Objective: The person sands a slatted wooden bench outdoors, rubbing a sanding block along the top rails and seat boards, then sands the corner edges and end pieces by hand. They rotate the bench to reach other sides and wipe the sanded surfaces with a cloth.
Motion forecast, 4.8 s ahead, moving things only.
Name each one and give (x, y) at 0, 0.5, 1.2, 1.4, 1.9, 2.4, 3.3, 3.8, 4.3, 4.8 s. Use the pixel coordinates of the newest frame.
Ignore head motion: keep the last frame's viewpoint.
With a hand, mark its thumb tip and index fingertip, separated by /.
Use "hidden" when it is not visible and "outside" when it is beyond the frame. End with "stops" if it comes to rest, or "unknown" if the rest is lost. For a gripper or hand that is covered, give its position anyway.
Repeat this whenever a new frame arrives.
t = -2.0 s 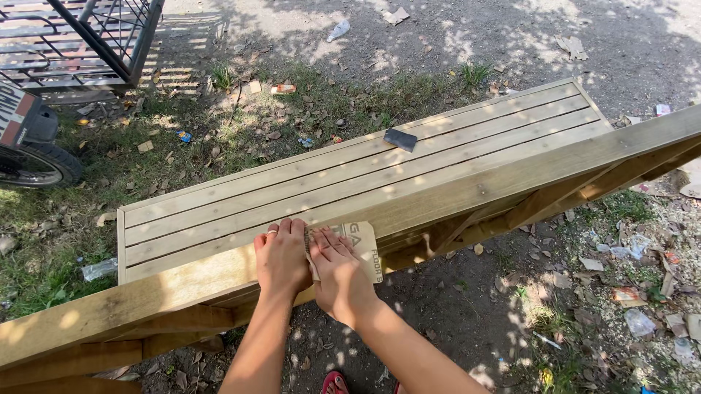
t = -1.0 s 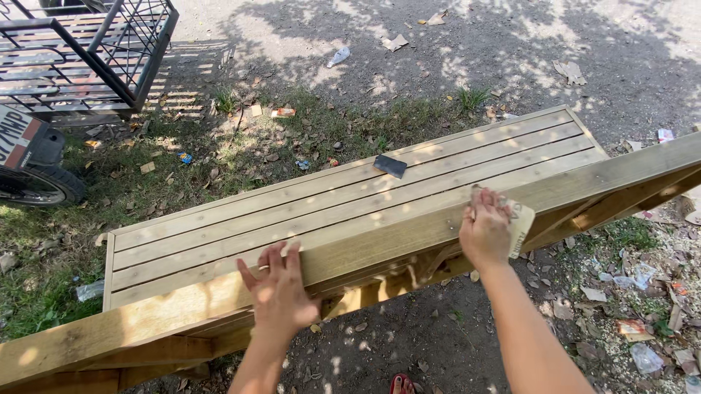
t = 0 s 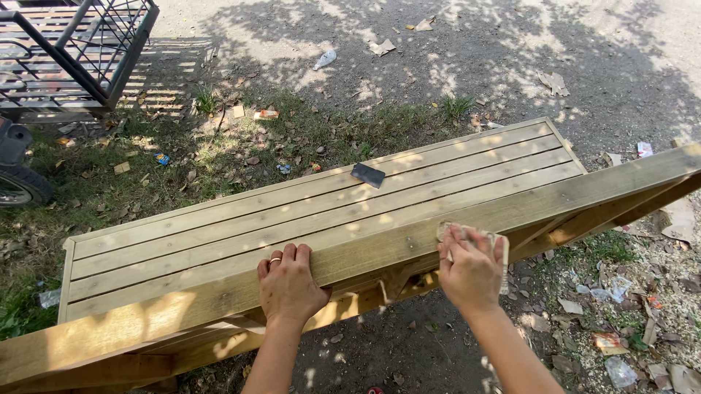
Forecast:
tan-backed sandpaper sheet: (475, 252) (451, 265) (415, 238) (486, 228) (484, 228) (443, 240) (470, 232) (562, 203) (418, 221) (273, 277)
left hand: (322, 289)/(303, 255) (325, 289)/(304, 256) (334, 287)/(309, 254) (333, 288)/(311, 254) (336, 289)/(312, 253) (326, 285)/(310, 250) (321, 278)/(308, 249) (323, 280)/(308, 248) (321, 285)/(299, 229) (194, 345)/(156, 308)
right hand: (433, 247)/(441, 236) (418, 269)/(422, 254) (390, 252)/(385, 237) (447, 219)/(449, 214) (446, 219)/(452, 216) (405, 239)/(410, 229) (435, 225)/(437, 214) (528, 187)/(539, 173) (380, 231)/(387, 203) (240, 289)/(247, 253)

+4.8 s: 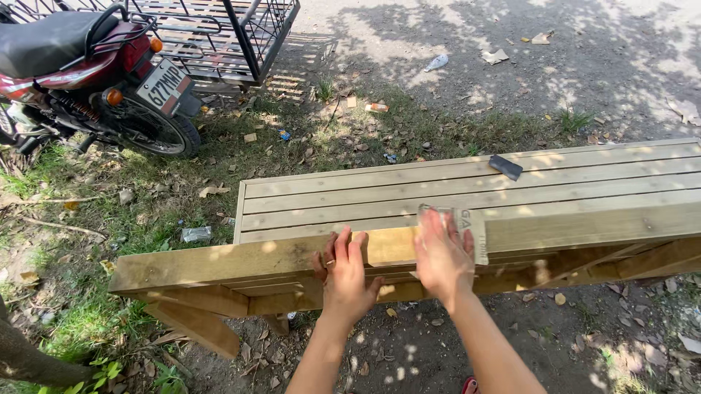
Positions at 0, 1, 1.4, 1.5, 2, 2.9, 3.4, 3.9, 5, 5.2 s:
tan-backed sandpaper sheet: (453, 232) (323, 233) (276, 237) (281, 254) (365, 228) (299, 240) (235, 265) (292, 250) (394, 229) (253, 254)
left hand: (379, 276)/(357, 236) (318, 245)/(299, 244) (286, 263)/(281, 257) (288, 278)/(283, 252) (384, 241)/(382, 224) (326, 247)/(322, 229) (271, 256)/(261, 243) (317, 258)/(317, 245) (411, 242)/(413, 224) (282, 245)/(275, 236)
right hand: (421, 237)/(428, 208) (413, 232)/(413, 223) (458, 222)/(464, 217) (455, 221)/(459, 220) (477, 203)/(473, 202) (475, 203)/(465, 196) (478, 210)/(468, 203) (481, 208)/(469, 204) (485, 208)/(473, 198) (481, 207)/(471, 198)

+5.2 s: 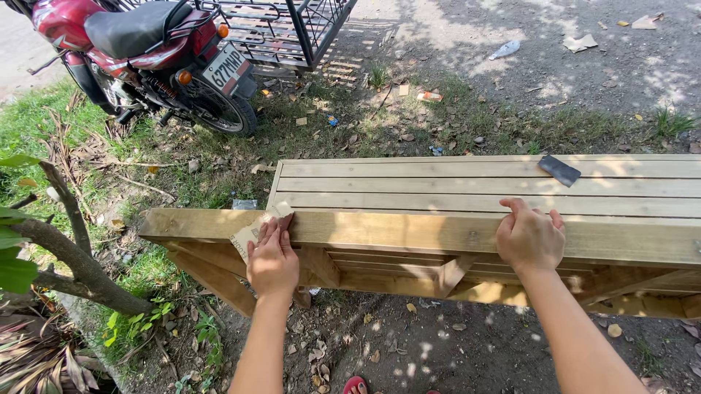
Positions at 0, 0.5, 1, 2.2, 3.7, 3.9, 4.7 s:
tan-backed sandpaper sheet: (262, 230) (260, 233) (352, 225) (283, 234) (464, 238) (361, 232) (311, 231)
left hand: (289, 225)/(286, 215) (280, 237)/(276, 224) (366, 239)/(369, 228) (315, 241)/(314, 227) (487, 262)/(490, 239) (378, 249)/(381, 241) (336, 238)/(333, 226)

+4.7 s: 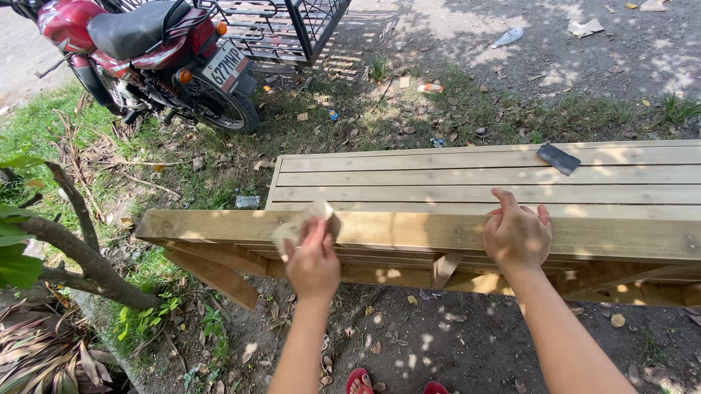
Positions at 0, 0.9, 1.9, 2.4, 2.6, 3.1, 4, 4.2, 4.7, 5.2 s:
tan-backed sandpaper sheet: (305, 227) (287, 245) (180, 228) (202, 220) (197, 220) (191, 221) (330, 218) (220, 218) (272, 220) (279, 219)
left hand: (329, 232)/(327, 220) (312, 252)/(308, 234) (205, 229)/(202, 216) (221, 233)/(220, 217) (222, 225)/(223, 213) (213, 224)/(215, 212) (333, 245)/(342, 215) (243, 224)/(248, 214) (291, 240)/(290, 214) (293, 236)/(296, 215)
right hand: (504, 210)/(496, 193) (579, 237)/(630, 222) (373, 208)/(379, 185) (385, 202)/(386, 183) (381, 203)/(383, 186) (384, 200)/(385, 186) (387, 195)/(389, 177) (420, 203)/(428, 189) (423, 212)/(423, 196) (418, 205)/(421, 194)

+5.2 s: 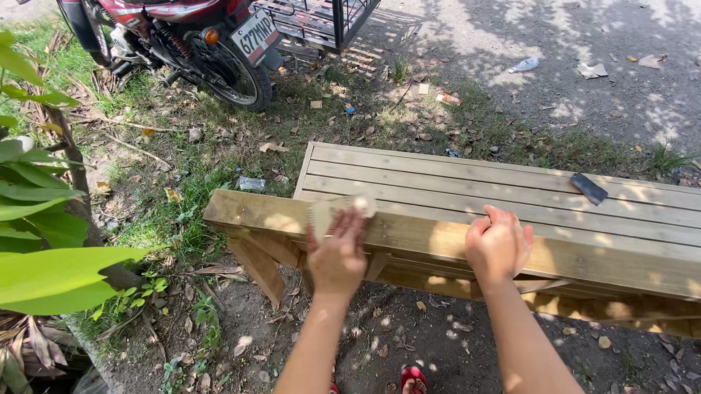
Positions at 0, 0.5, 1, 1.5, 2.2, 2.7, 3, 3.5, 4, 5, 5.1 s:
tan-backed sandpaper sheet: (341, 214) (407, 230) (402, 221) (329, 212) (405, 244) (337, 219) (344, 221) (388, 227) (436, 233) (325, 218) (437, 234)
left hand: (355, 234)/(359, 213) (418, 258)/(421, 235) (416, 243)/(416, 228) (348, 231)/(349, 207) (424, 278)/(422, 247) (371, 246)/(357, 223) (356, 255)/(358, 225) (399, 255)/(403, 241) (447, 256)/(445, 237) (353, 238)/(351, 219) (448, 255)/(448, 238)

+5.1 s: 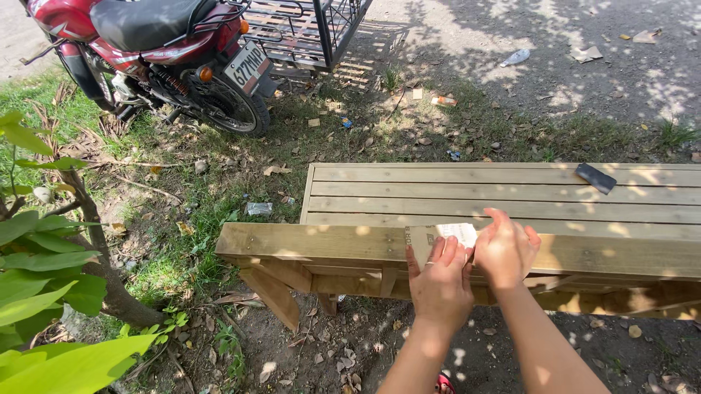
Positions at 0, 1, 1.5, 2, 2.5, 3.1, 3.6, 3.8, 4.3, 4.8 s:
tan-backed sandpaper sheet: (440, 244) (267, 238) (190, 259) (352, 227) (401, 236) (487, 237) (266, 220) (264, 223) (274, 215) (255, 225)
left hand: (453, 264)/(452, 246) (299, 240)/(293, 228) (201, 253)/(198, 253) (370, 238)/(371, 227) (418, 250)/(416, 233) (511, 262)/(500, 234) (294, 216)/(281, 203) (295, 214)/(279, 199) (288, 223)/(228, 222) (245, 237)/(212, 264)
right hand: (490, 227)/(487, 210) (484, 230)/(486, 211) (488, 220)/(486, 205) (489, 219)/(484, 206) (478, 221)/(479, 203) (534, 220)/(540, 187) (449, 218)/(454, 189) (340, 240)/(335, 207) (299, 203)/(295, 183) (267, 236)/(254, 224)

